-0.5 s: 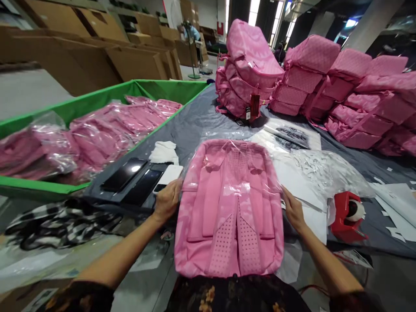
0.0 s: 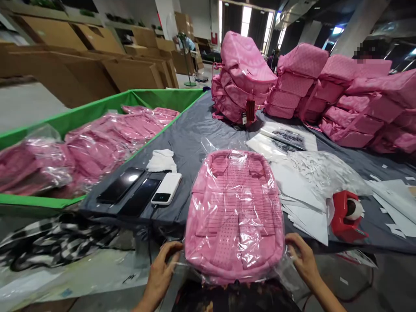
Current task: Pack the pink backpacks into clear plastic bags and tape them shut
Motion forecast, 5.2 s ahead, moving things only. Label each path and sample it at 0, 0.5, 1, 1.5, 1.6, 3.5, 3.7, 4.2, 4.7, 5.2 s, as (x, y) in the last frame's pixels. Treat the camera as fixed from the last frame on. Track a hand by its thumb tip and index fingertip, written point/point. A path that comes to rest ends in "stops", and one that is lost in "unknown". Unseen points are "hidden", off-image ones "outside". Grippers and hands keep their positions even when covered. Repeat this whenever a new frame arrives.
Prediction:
pink backpack: (235, 215) (233, 197) (231, 168) stops
clear plastic bag: (234, 221) (232, 207) (225, 183) (225, 182) (225, 183) (232, 183) (231, 189) (226, 186) (231, 186) (230, 184)
left hand: (181, 256)/(182, 252) (203, 236)/(204, 244) (231, 230)/(231, 228) (260, 233)/(263, 231) (261, 232)/(264, 230) unknown
right hand: (287, 243)/(282, 240) (273, 221)/(281, 232) (271, 228)/(274, 222) (270, 237)/(272, 240) (271, 238)/(272, 240) (294, 218)/(296, 212) (294, 225)/(296, 225) (293, 240)/(296, 243) (281, 224)/(287, 233) (296, 218)/(295, 217)

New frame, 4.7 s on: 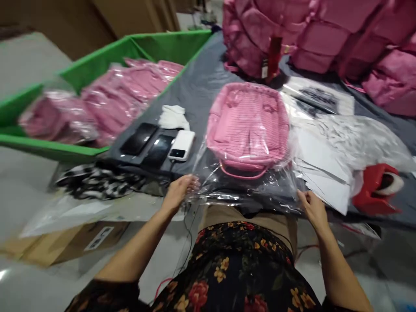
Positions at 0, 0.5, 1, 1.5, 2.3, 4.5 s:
clear plastic bag: (246, 147) (245, 146) (246, 142) (249, 140) (252, 140) hidden
left hand: (190, 175)/(194, 180) (184, 170)/(184, 165) (185, 176)/(190, 177) (223, 163)/(218, 154) (233, 174)/(229, 167) unknown
right hand: (297, 190)/(300, 199) (314, 187)/(310, 186) (324, 186)/(316, 188) (320, 170)/(310, 173) (321, 171)/(311, 175) (388, 201)/(384, 206)

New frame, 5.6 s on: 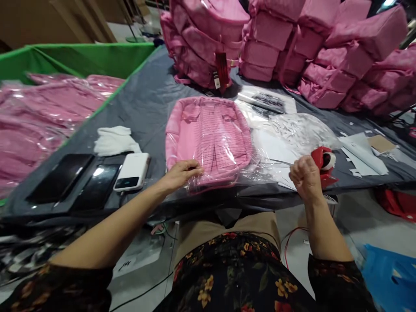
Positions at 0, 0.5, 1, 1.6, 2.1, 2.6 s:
left hand: (205, 170)/(198, 175) (205, 170)/(197, 175) (199, 176)/(195, 177) (184, 171)/(180, 176) stops
right hand: (299, 164)/(300, 169) (234, 165)/(237, 156) (232, 179)/(237, 167) (322, 159)/(332, 166) unknown

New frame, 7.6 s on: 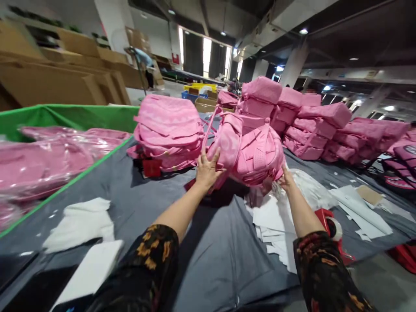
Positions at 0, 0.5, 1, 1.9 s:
pink patterned backpack: hidden (255, 153) (221, 232) (210, 261)
pink patterned backpack: (225, 146) (212, 136) (216, 134) (216, 134)
left hand: (225, 170)/(219, 151) (213, 145)/(199, 141) (178, 243)/(179, 243) (214, 303)/(217, 276)

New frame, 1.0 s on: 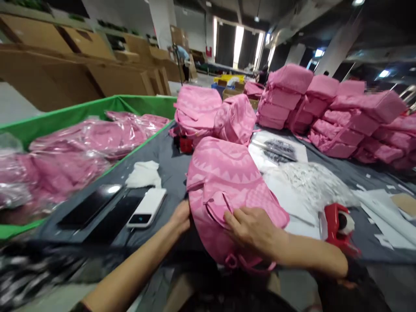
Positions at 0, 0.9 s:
pink patterned backpack: (231, 198) (220, 212)
left hand: (199, 199)/(199, 201) (220, 236)/(224, 223)
right hand: (228, 228)/(227, 222) (251, 223)/(250, 217)

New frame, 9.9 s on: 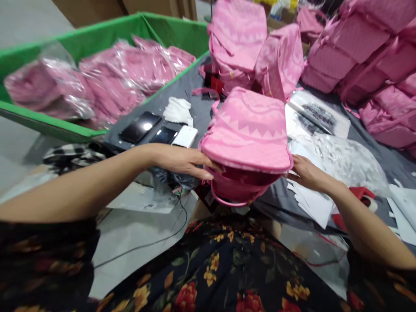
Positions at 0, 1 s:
pink patterned backpack: (248, 143) (256, 155)
right hand: (282, 174)/(279, 170) (218, 149)/(218, 149)

